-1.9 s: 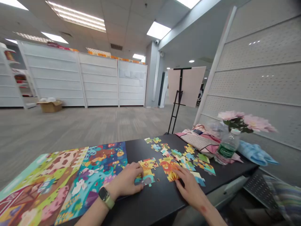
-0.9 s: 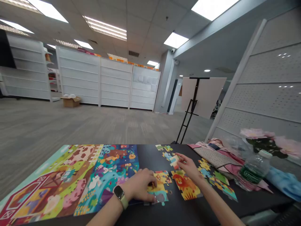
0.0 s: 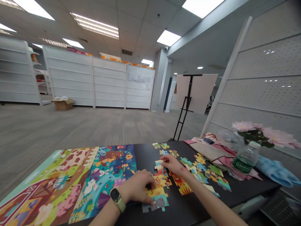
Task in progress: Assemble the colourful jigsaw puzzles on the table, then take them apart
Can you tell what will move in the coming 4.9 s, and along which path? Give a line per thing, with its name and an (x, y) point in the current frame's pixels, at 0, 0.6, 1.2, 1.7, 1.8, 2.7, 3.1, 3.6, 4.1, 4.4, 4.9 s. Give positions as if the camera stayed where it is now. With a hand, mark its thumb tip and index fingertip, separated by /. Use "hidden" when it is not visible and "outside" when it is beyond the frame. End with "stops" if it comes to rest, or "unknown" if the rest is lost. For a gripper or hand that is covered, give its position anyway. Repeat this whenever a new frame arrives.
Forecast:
yellow and teal hippo puzzle section: (159, 191) (159, 191) (159, 191) (160, 184) (158, 179) (158, 171) stops
cream, teal and pink puzzle piece: (159, 166) (159, 167) (159, 167) (157, 163) (156, 160) (156, 155) stops
blue patterned puzzle piece: (164, 153) (164, 153) (163, 158) (173, 154) (174, 154) (168, 159) stops
green and cream corner puzzle piece: (157, 146) (157, 146) (157, 146) (157, 146) (157, 146) (157, 146) (158, 146) (143, 155) stops
left hand: (155, 206)/(154, 191) (156, 208)/(154, 193) (156, 209)/(154, 195) (166, 202)/(166, 178) (162, 194)/(163, 172) (157, 178)/(157, 167) (157, 189)/(162, 175) (169, 187)/(165, 173) (143, 164)/(146, 158) stops
right hand: (162, 164)/(161, 161) (179, 150)/(174, 149) (166, 161)/(165, 157) (178, 158)/(175, 152) (179, 156)/(177, 151) (164, 143)/(164, 141) (155, 145)/(156, 143) (142, 153)/(141, 151) (188, 166)/(184, 167) (214, 194)/(211, 190) (215, 192)/(210, 188)

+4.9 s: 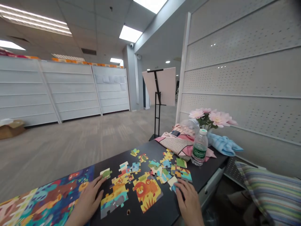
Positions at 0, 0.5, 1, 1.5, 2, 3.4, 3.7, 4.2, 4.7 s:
blue and cream puzzle piece: (173, 183) (173, 183) (173, 183) (173, 183) (173, 183) (173, 183) (176, 190) (175, 189) (130, 169)
left hand: (101, 189)/(106, 179) (101, 189)/(106, 179) (100, 190)/(107, 178) (100, 191)/(107, 178) (115, 199)/(121, 183) (108, 202)/(121, 191) (108, 202)/(121, 190) (112, 203)/(118, 193) (113, 216)/(116, 200)
right hand: (177, 189)/(174, 186) (179, 189)/(176, 184) (171, 147)/(172, 144) (172, 151)/(173, 149) (165, 146)/(167, 148) (180, 198)/(180, 192) (180, 201)/(181, 197) (175, 193)/(178, 177) (134, 167)/(134, 162)

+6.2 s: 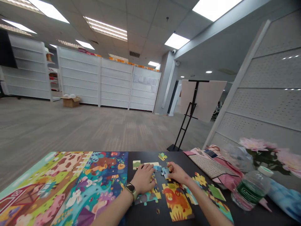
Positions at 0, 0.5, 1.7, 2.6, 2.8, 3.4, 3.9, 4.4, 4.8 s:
blue patterned puzzle piece: (166, 172) (165, 176) (159, 170) (167, 174) (168, 170) (163, 175) stops
teal and green puzzle piece: (183, 179) (183, 179) (183, 179) (183, 179) (183, 179) (183, 179) (183, 179) (183, 179) (187, 169)
left hand: (155, 181)/(157, 171) (153, 180)/(156, 171) (152, 180)/(154, 170) (155, 182)/(156, 180) (156, 182)/(157, 181) (156, 182)/(160, 178) (160, 180)/(163, 179) (160, 180)/(164, 176) (160, 180)/(165, 177)
right hand: (169, 176)/(167, 169) (179, 168)/(176, 164) (160, 174)/(155, 170) (172, 181)/(171, 171) (172, 174)/(170, 166) (165, 177)/(166, 169) (187, 182)/(188, 179) (206, 174)/(206, 174) (183, 169)/(185, 167)

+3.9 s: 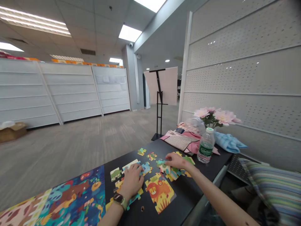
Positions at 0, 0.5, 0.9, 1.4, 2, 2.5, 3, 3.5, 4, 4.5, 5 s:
orange lion puzzle section: (160, 192) (160, 192) (160, 192) (160, 192) (160, 192) (160, 192) (160, 192) (160, 192) (160, 192) (160, 192) (159, 185)
teal and green puzzle piece: (161, 163) (161, 163) (163, 151) (152, 159) (107, 225) (119, 215) (126, 212) (133, 213) stops
left hand: (140, 176)/(143, 173) (141, 176)/(145, 169) (141, 175)/(145, 170) (118, 167)/(124, 160) (119, 203)/(125, 193) (118, 203)/(124, 193) (115, 206)/(129, 202) (131, 216)/(131, 214) (127, 216)/(131, 207) (132, 225)/(126, 208) (134, 223)/(129, 212)
right hand: (165, 164)/(166, 160) (178, 149)/(178, 149) (161, 154)/(162, 150) (163, 158)/(160, 152) (140, 224)/(128, 221) (142, 219)/(130, 221) (143, 217)/(129, 224) (162, 181)/(155, 175) (171, 170)/(166, 163) (170, 163)/(167, 160) (157, 194)/(154, 180)

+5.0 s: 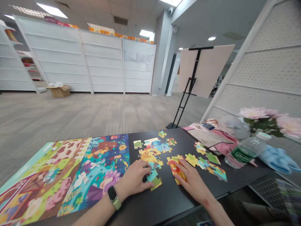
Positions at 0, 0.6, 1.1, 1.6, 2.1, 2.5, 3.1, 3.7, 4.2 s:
yellow and green puzzle piece: (191, 159) (191, 159) (191, 159) (191, 159) (192, 158) (173, 163) hidden hidden (174, 173)
left hand: (154, 187)/(150, 178) (152, 184)/(150, 175) (150, 186)/(153, 173) (150, 185)/(152, 177) (152, 184)/(148, 179) (151, 182)/(147, 179) (178, 190)/(175, 183) (178, 182)/(183, 182) (174, 176)/(178, 171)
right hand: (175, 175)/(173, 163) (186, 166)/(182, 164) (155, 191)/(153, 179) (152, 188)/(149, 180) (193, 161)/(196, 158) (175, 165)/(172, 160) (184, 172)/(177, 162) (190, 168)/(182, 162) (204, 165)/(205, 158)

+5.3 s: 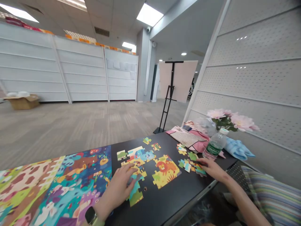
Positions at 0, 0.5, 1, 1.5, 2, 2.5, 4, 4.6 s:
teal and orange corner puzzle piece: (201, 169) (200, 173) (126, 197) (114, 202) (114, 203) (120, 206) stops
green, yellow and blue puzzle piece: (147, 141) (147, 141) (147, 141) (147, 141) (147, 141) (147, 141) (145, 139) (147, 183)
left hand: (133, 179)/(139, 173) (130, 176)/(135, 170) (129, 182)/(130, 176) (120, 198)/(120, 187) (121, 195)/(124, 182) (120, 193)/(125, 176) (118, 168)/(122, 161) (133, 206)/(135, 182)
right hand: (201, 167)/(195, 162) (197, 168)/(196, 166) (133, 197)/(141, 191) (128, 208)/(120, 210) (122, 211)/(119, 211) (140, 198)/(137, 178) (145, 138)/(146, 136) (151, 181)/(149, 184)

